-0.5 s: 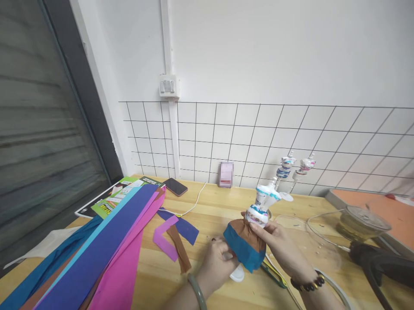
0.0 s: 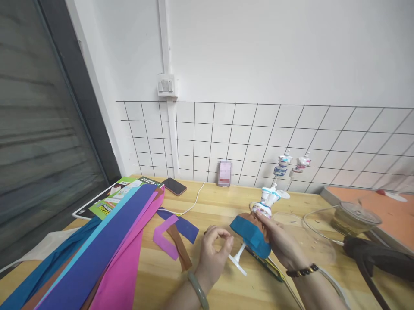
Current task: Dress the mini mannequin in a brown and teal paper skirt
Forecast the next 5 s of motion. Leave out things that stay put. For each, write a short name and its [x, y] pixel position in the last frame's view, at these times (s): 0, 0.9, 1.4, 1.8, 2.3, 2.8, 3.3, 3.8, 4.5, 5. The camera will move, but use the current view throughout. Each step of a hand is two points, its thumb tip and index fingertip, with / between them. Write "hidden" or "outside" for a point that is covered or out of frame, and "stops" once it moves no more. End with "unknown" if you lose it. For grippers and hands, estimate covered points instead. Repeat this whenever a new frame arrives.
mini mannequin with brown and teal skirt: [257, 222] [259, 222] [273, 239] [272, 252] [260, 265] [260, 267] [263, 256] [244, 219] [229, 214] [226, 215]
short teal paper strip: hidden [208, 202] [176, 206] [178, 208] [145, 249] [145, 258] [149, 246] [142, 243] stops
left hand: [231, 239]/[233, 240] [221, 232]/[228, 237] [195, 215]/[197, 214] [176, 202]/[179, 200] [155, 230]/[158, 222] [151, 255]/[152, 245] [151, 244]/[158, 237] [179, 238]/[182, 229] [216, 235]/[214, 228] [212, 242]/[215, 247]
right hand: [259, 211]/[249, 213] [260, 216]/[250, 216] [273, 234]/[262, 230] [273, 245]/[261, 240] [261, 258]/[248, 256] [260, 260]/[250, 258] [262, 251]/[251, 248] [242, 214]/[236, 213] [227, 212]/[223, 209] [224, 214]/[222, 206]

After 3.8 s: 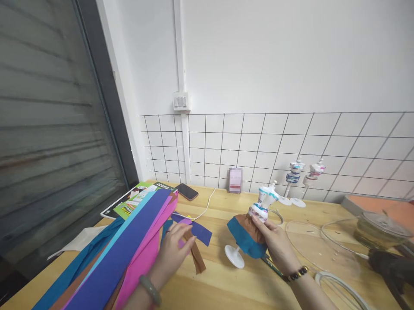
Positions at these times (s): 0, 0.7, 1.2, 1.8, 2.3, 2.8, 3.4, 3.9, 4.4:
mini mannequin with brown and teal skirt: [255, 222] [241, 217] [237, 218] [219, 206] [221, 209] [223, 210] [223, 212] [219, 211] [207, 200]
left hand: [194, 237]/[196, 229] [229, 237]/[227, 231] [225, 244]/[227, 250] [224, 234]/[224, 238] [219, 237]/[222, 236] [220, 239]/[222, 244] [220, 231]/[223, 239] [222, 234]/[225, 235] [218, 229]/[221, 234]
right hand: [253, 217]/[247, 217] [239, 215]/[235, 213] [235, 217]/[234, 210] [246, 212]/[242, 222] [220, 230]/[220, 234] [221, 231]/[223, 237] [219, 235]/[219, 234] [216, 240]/[218, 237] [218, 234]/[214, 232]

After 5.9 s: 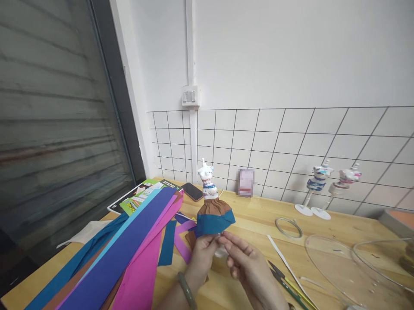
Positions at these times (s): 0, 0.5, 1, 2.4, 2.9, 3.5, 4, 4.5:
mini mannequin with brown and teal skirt: [212, 205] [230, 216] [242, 211] [249, 201] stops
left hand: [222, 236]/[229, 241] [234, 250]/[239, 243] [227, 249]/[234, 249] [231, 260]/[239, 264] [231, 259]/[240, 264] [230, 259]/[239, 262] [221, 249]/[229, 251] [218, 249]/[223, 250]
right hand: [226, 243]/[222, 234] [229, 245]/[226, 254] [242, 235]/[242, 244] [248, 214]/[247, 211] [259, 210]/[254, 208] [263, 215]/[261, 213] [263, 279]/[262, 268] [245, 203]/[254, 189]

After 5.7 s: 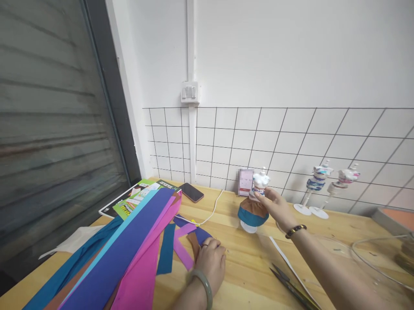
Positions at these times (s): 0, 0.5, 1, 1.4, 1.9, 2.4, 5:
short dark blue paper strip: [199, 233] [199, 233] [199, 233] [199, 233] [199, 233] [199, 233] [250, 274]
left hand: [223, 254]/[229, 257] [223, 254]/[229, 258] [223, 255]/[229, 256] [223, 256]/[229, 256] [223, 255]/[230, 257] [223, 255]/[229, 259] [179, 231]/[174, 228]
right hand: [256, 195]/[255, 189] [256, 196]/[253, 191] [257, 196]/[252, 188] [256, 199]/[253, 189] [248, 202]/[249, 191] [259, 201]/[261, 189] [264, 284]/[257, 268]

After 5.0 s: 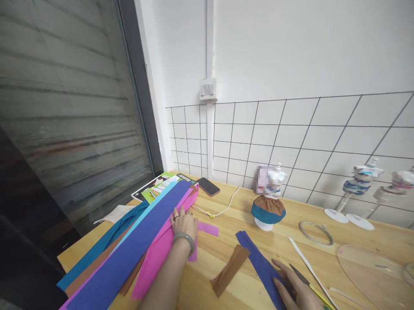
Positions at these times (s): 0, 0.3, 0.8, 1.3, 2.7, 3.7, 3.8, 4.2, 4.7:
short dark blue paper strip: [262, 267] [260, 268] [248, 248] stops
long brown paper sheet: [94, 269] [94, 269] [94, 269] [94, 269] [94, 269] [151, 229] [152, 228] [158, 224] [154, 225]
stack of long blue and purple paper sheets: [136, 241] [136, 241] [136, 241] [136, 241] [143, 222] [144, 213] [146, 212] [151, 208] [144, 199]
left hand: [195, 218]/[190, 215] [194, 218]/[190, 213] [195, 220]/[190, 216] [197, 219]/[191, 217] [164, 218]/[167, 209] [165, 211]/[163, 206] unknown
right hand: [277, 280]/[271, 264] [274, 278]/[268, 266] [266, 292]/[254, 276] [264, 294]/[253, 283] [263, 293]/[256, 283] [263, 291]/[255, 283] stops

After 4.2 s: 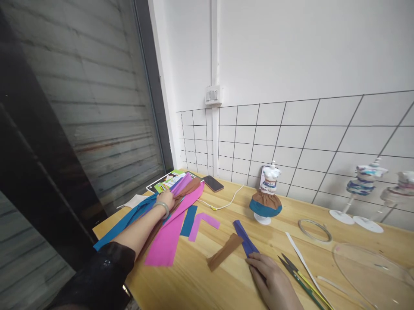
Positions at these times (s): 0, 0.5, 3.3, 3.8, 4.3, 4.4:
long brown paper sheet: [167, 211] [163, 210] [231, 242] [228, 236] stops
stack of long blue and purple paper sheets: [162, 198] [156, 190] [150, 224] stops
left hand: [176, 197]/[174, 196] [171, 186]/[170, 188] [214, 226]/[216, 226] [209, 217]/[217, 221] [222, 241]/[228, 226] [222, 239]/[227, 223]
right hand: [252, 267]/[245, 263] [251, 267]/[245, 264] [263, 292]/[268, 300] unknown

